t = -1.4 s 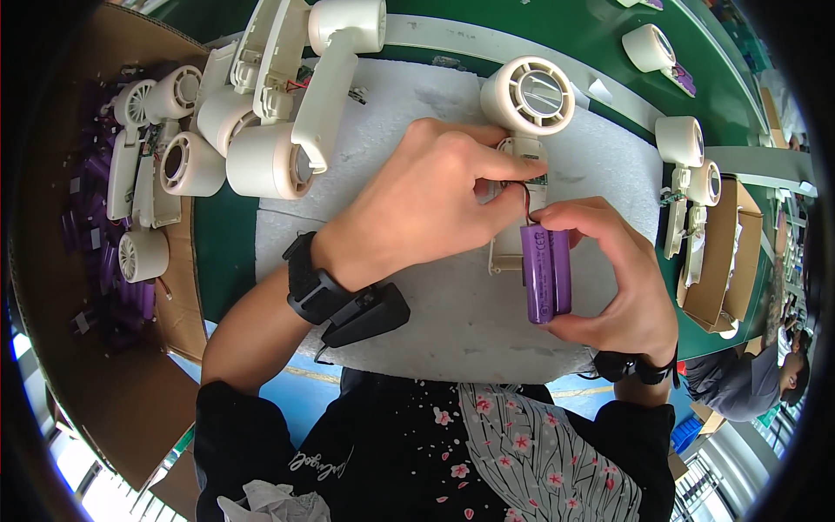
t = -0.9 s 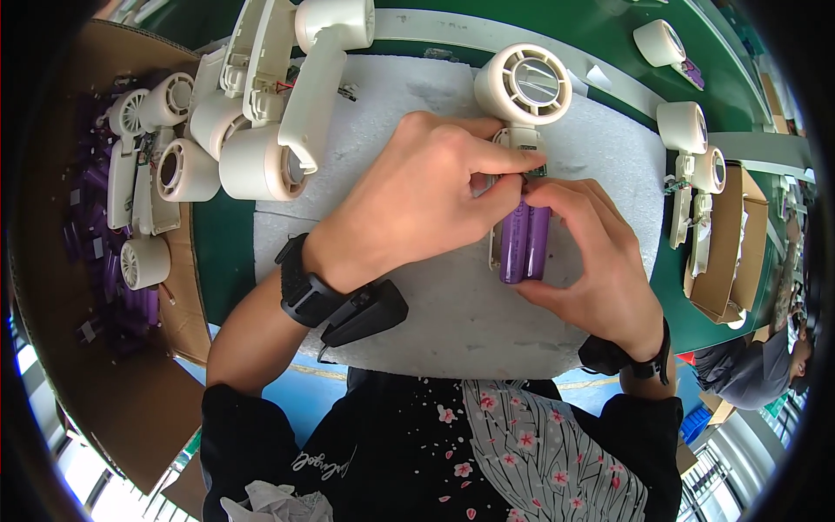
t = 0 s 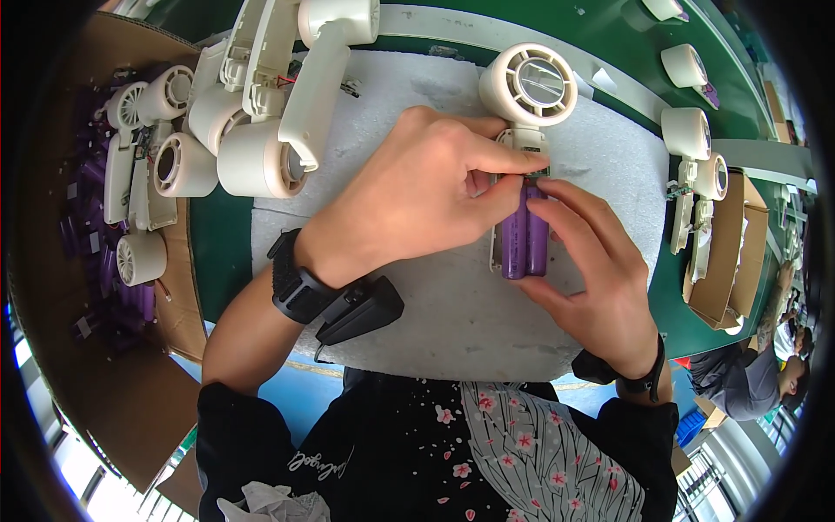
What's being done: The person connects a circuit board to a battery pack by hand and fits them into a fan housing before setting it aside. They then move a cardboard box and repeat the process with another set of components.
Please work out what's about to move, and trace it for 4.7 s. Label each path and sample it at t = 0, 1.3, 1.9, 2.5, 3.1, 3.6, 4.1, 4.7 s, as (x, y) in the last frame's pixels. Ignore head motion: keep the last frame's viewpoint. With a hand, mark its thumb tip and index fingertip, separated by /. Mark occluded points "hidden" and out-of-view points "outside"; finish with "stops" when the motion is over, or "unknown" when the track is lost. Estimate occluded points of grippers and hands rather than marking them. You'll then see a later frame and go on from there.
white fan housing: (524, 141) (535, 136) (565, 123) outside stops
purple battery pack: (524, 235) (530, 208) (556, 195) (622, 16) stops
white fan housing: (324, 72) (324, 72) (324, 72) (324, 72) (576, 151) (545, 198) stops
left hand: (502, 177)/(542, 160) (508, 218)/(537, 160) (529, 196)/(551, 134) (537, 221)/(527, 208) (577, 182)/(495, 198) (140, 254)/(147, 256) (136, 309)/(154, 309) (557, 365)/(547, 341)
right hand: (526, 275)/(536, 210) (517, 259)/(528, 165) (536, 233)/(541, 158) (409, 115)/(341, 69) (606, 229)/(627, 231) (566, 254)/(558, 255) (555, 258)/(546, 260) (580, 261)/(612, 241)

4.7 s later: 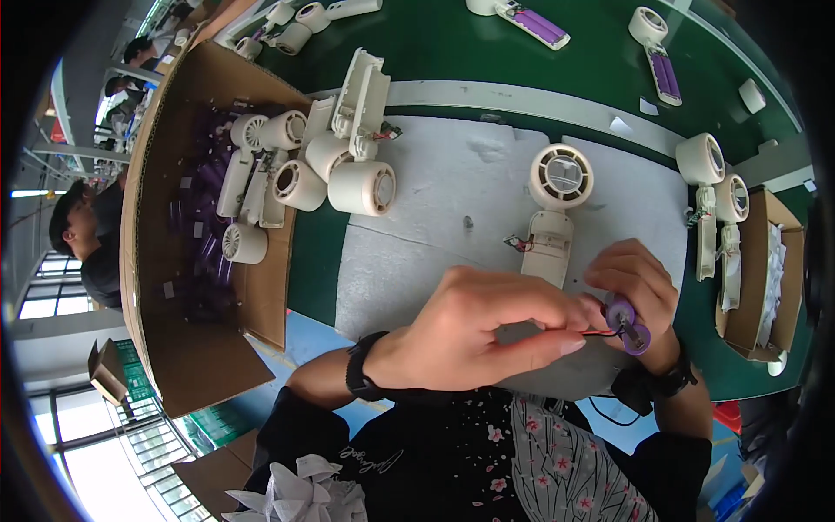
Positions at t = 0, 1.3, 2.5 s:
purple battery pack: (626, 325) (615, 290) (608, 295)
small wired circuit board: (515, 243) (553, 251) (559, 228)
left hand: (558, 344)/(548, 320) (560, 273)/(562, 245) (538, 251)/(562, 248)
right hand: (596, 278)/(612, 252) (580, 267)/(599, 263) (583, 272)/(590, 264)

